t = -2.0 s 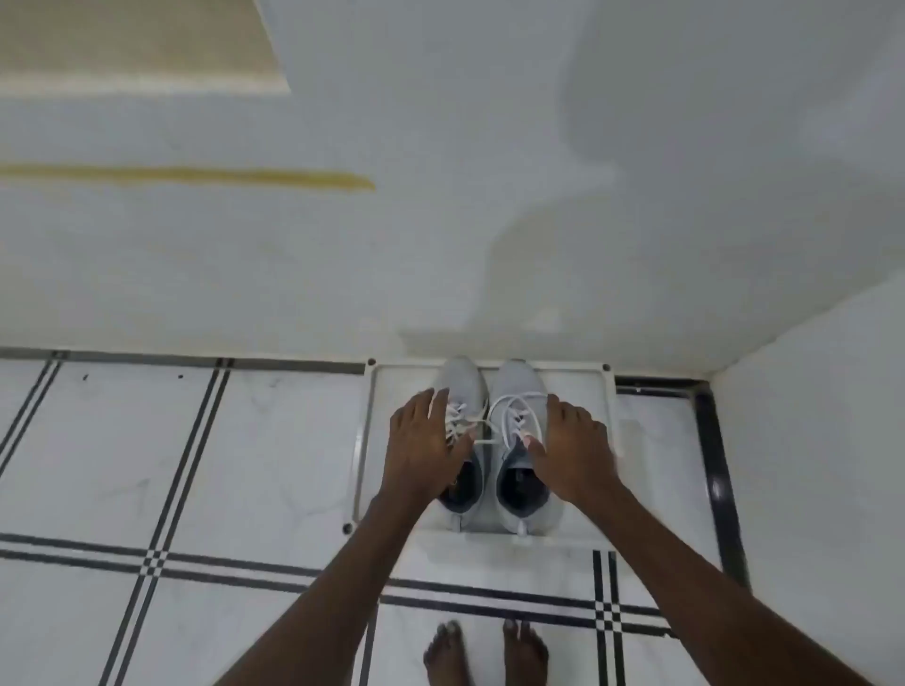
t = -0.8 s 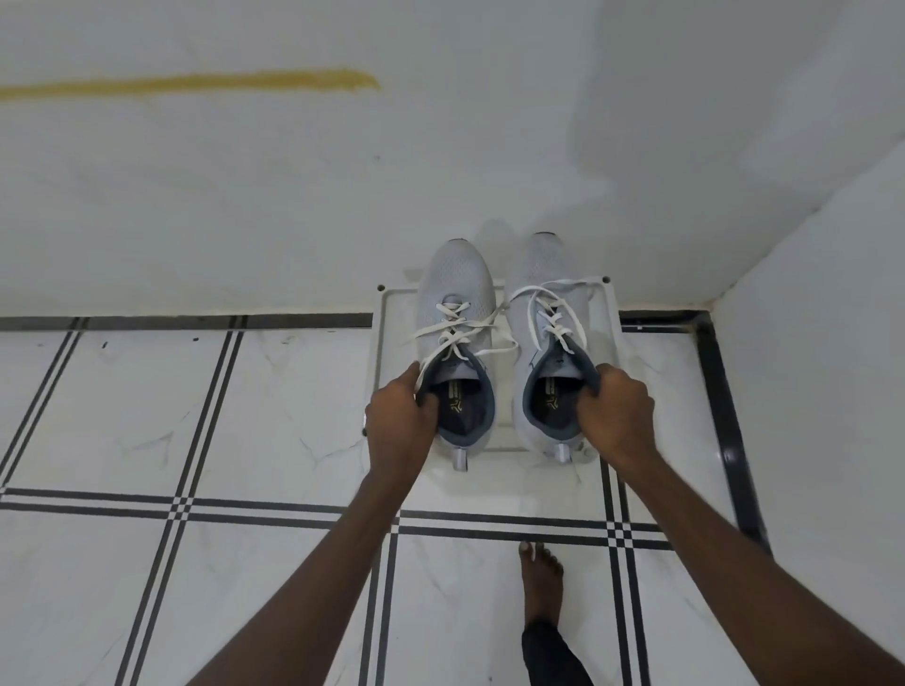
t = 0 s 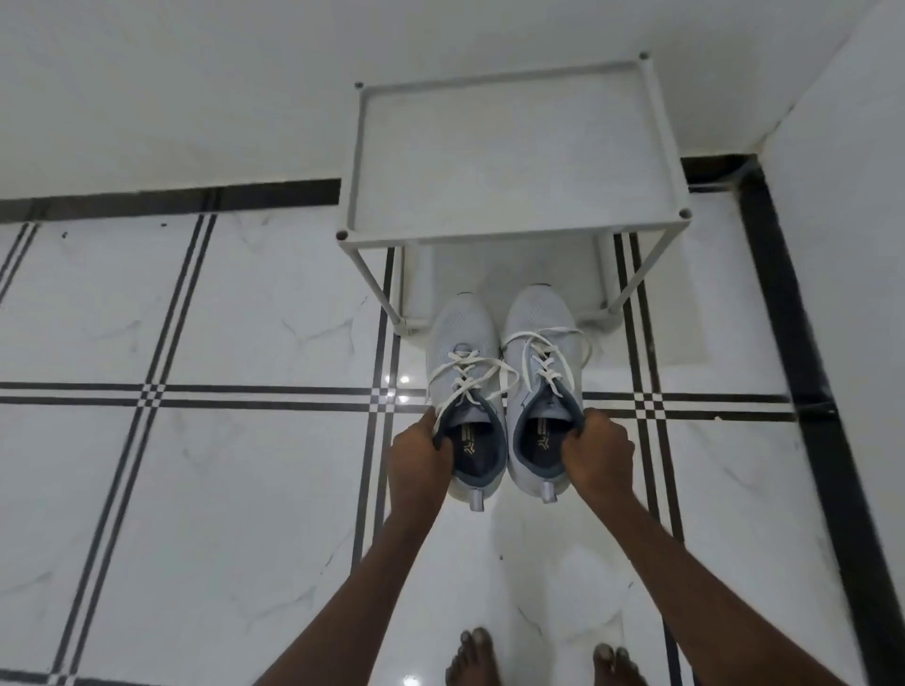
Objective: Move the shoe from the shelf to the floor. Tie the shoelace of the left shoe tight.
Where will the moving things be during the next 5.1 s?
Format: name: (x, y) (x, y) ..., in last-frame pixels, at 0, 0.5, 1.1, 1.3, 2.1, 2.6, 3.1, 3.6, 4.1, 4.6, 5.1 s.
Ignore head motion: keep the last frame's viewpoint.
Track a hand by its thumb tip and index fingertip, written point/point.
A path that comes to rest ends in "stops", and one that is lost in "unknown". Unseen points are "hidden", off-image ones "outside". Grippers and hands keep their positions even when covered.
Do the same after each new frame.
grey sneaker with white laces: (465, 399) (465, 412) (432, 422) (433, 422) (430, 423) (420, 434) (412, 446) (405, 449) stops
grey sneaker with white laces: (543, 392) (516, 405) (483, 417) stops
left hand: (438, 437)/(445, 413) (445, 440)/(448, 429) (430, 431)/(414, 409) (424, 429)/(420, 422) (388, 403)/(374, 385) (406, 443)/(403, 438) (385, 458)/(383, 457) (344, 422)/(347, 421) (415, 417)/(422, 413) (383, 418)/(383, 395) (387, 419)/(394, 399)
right hand: (582, 434)/(582, 434) (541, 435)/(543, 435) (468, 404)/(464, 381) (457, 417)/(453, 410) (453, 405)/(453, 405) (434, 432)/(436, 437) (455, 431)/(454, 439) (428, 419)/(441, 425) (407, 390)/(406, 389) (410, 411)/(407, 422) (407, 423)/(393, 428)

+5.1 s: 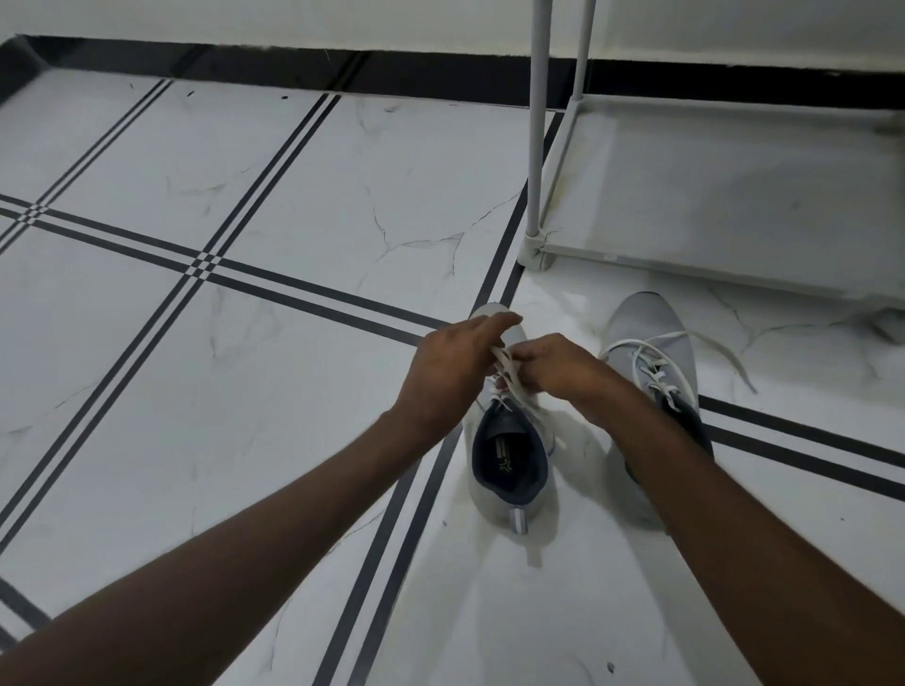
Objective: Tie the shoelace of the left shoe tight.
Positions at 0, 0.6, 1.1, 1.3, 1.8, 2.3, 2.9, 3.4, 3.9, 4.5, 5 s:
left hand: (492, 349)/(514, 317) (396, 378)/(415, 379) (484, 428)/(471, 407) (478, 416)/(466, 409) (450, 431)/(438, 436) (432, 381)/(429, 403) (470, 368)/(481, 375) (487, 383)/(492, 387) (493, 372)/(500, 388) (497, 387)/(490, 387) (433, 422)/(438, 424)
right hand: (518, 372)/(491, 373) (540, 360)/(564, 385) (515, 403)/(510, 403) (520, 393)/(524, 402) (544, 400)/(558, 427) (540, 368)/(548, 395) (516, 378)/(493, 375) (501, 387)/(488, 371) (507, 384)/(506, 378) (504, 397)/(503, 388) (548, 398)/(546, 402)

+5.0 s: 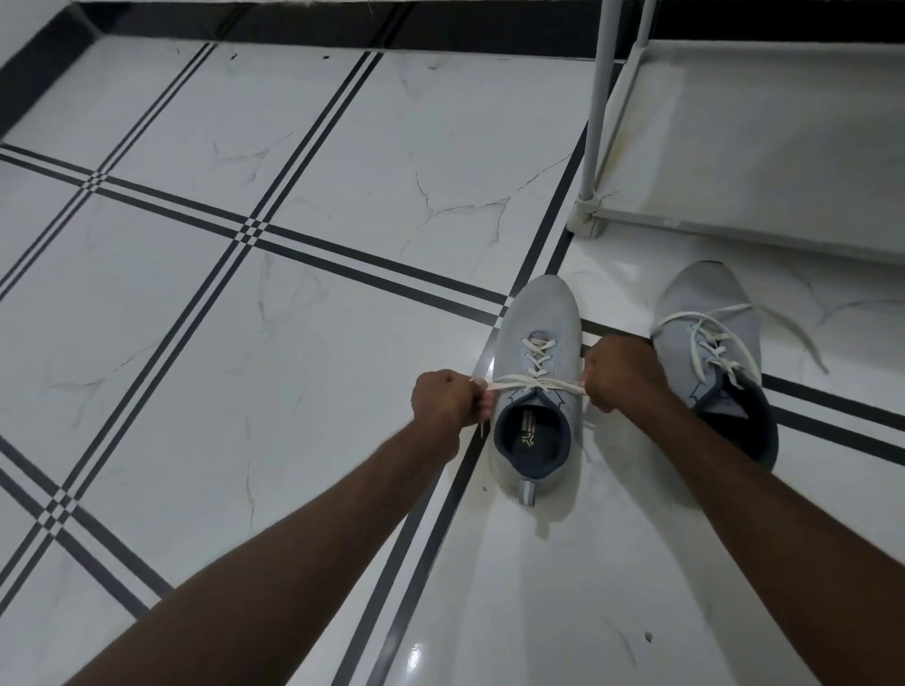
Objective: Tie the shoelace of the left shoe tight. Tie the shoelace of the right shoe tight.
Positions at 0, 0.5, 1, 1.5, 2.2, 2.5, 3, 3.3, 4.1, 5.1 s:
grey sneaker with white laces: (713, 373) (713, 373) (713, 373) (713, 373) (716, 388) (717, 388) (713, 389) (713, 387) (715, 396) (717, 394)
left hand: (476, 391)/(481, 393) (476, 387)/(471, 403) (516, 385)/(496, 381) (510, 376)/(490, 387) (617, 311)/(606, 320) (693, 373)/(718, 362) (682, 363)/(672, 344) (663, 333)/(687, 296) (725, 307)/(711, 302) (730, 298)/(739, 294)
right hand: (595, 371)/(593, 375) (585, 381)/(588, 373) (535, 386)/(542, 367) (535, 380)/(554, 394) (685, 348)/(677, 333) (771, 396)/(754, 376) (787, 408)/(756, 370) (766, 376)/(735, 323) (765, 340)/(753, 346) (804, 355)/(790, 363)

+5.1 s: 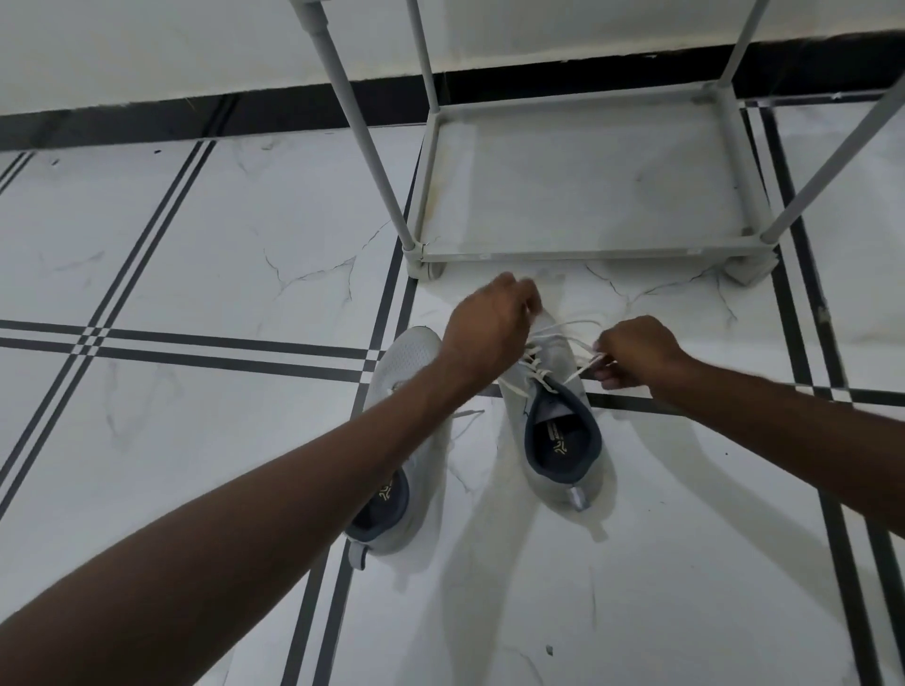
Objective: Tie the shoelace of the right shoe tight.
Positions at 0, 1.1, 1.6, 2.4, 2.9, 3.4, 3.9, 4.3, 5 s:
left hand: (527, 316)/(533, 311) (508, 386)/(499, 391) (490, 399)/(480, 401) (576, 363)/(583, 362) (557, 350)/(557, 347) (546, 347)/(547, 339) (483, 394)/(486, 402) (544, 396)/(534, 384) (525, 386)/(516, 386)
right hand: (601, 349)/(596, 357) (601, 386)/(625, 407) (613, 377)/(638, 399) (579, 320)/(574, 322) (578, 359)/(566, 360) (565, 366)/(546, 358) (639, 362)/(671, 378) (602, 323)/(600, 347) (671, 338)/(676, 331)

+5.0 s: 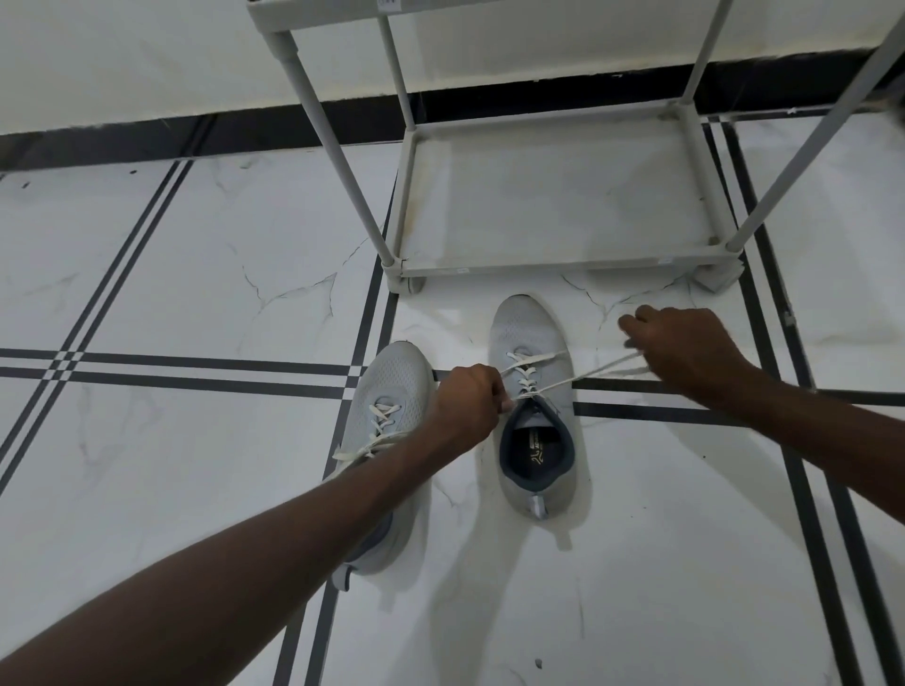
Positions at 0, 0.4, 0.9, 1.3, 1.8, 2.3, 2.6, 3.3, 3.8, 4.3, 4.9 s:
grey sneaker with white laces: (532, 405) (532, 404) (540, 413) (542, 413) (542, 412) (540, 414) (540, 414) (540, 414) (541, 414) (544, 414) (549, 420)
left hand: (505, 397)/(496, 398) (507, 394)/(503, 393) (497, 403)/(484, 407) (468, 406)/(455, 424) (513, 329)/(520, 341) (537, 380)/(557, 367) (545, 377)/(553, 376) (547, 373)/(551, 380) (538, 385)/(533, 383) (473, 422)/(493, 415) (457, 430)/(469, 433)
right hand: (644, 345)/(649, 338) (560, 394)/(559, 394) (563, 401)/(595, 424) (580, 403)/(604, 429) (569, 342)/(557, 362) (571, 370)/(544, 351) (561, 369)/(543, 361) (558, 367)/(553, 372) (552, 385)/(538, 382) (615, 406)/(586, 399) (621, 395)/(612, 395)

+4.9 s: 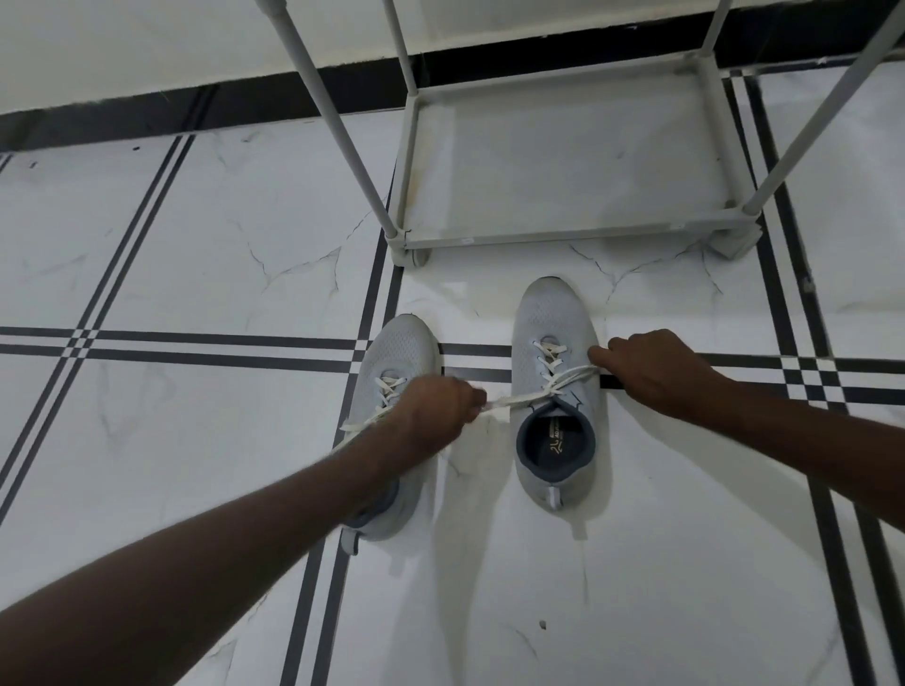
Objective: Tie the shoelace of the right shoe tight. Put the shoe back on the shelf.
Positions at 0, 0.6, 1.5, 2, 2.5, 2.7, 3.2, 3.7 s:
grey sneaker with white laces: (387, 421) (387, 421) (384, 424) (424, 422) (353, 293) hidden hidden outside
grey sneaker with white laces: (554, 390) (554, 393) (560, 400) (512, 417) (559, 318) outside hidden outside
left hand: (462, 401)/(474, 405) (529, 392)/(521, 390) (397, 440)/(371, 415) (412, 477)/(406, 446) (335, 435)/(343, 384) (18, 98)/(158, 4) unknown
right hand: (628, 365)/(619, 365) (561, 391)/(552, 365) (555, 462)/(591, 418) (539, 455)/(551, 427) (633, 390)/(624, 350) outside unknown

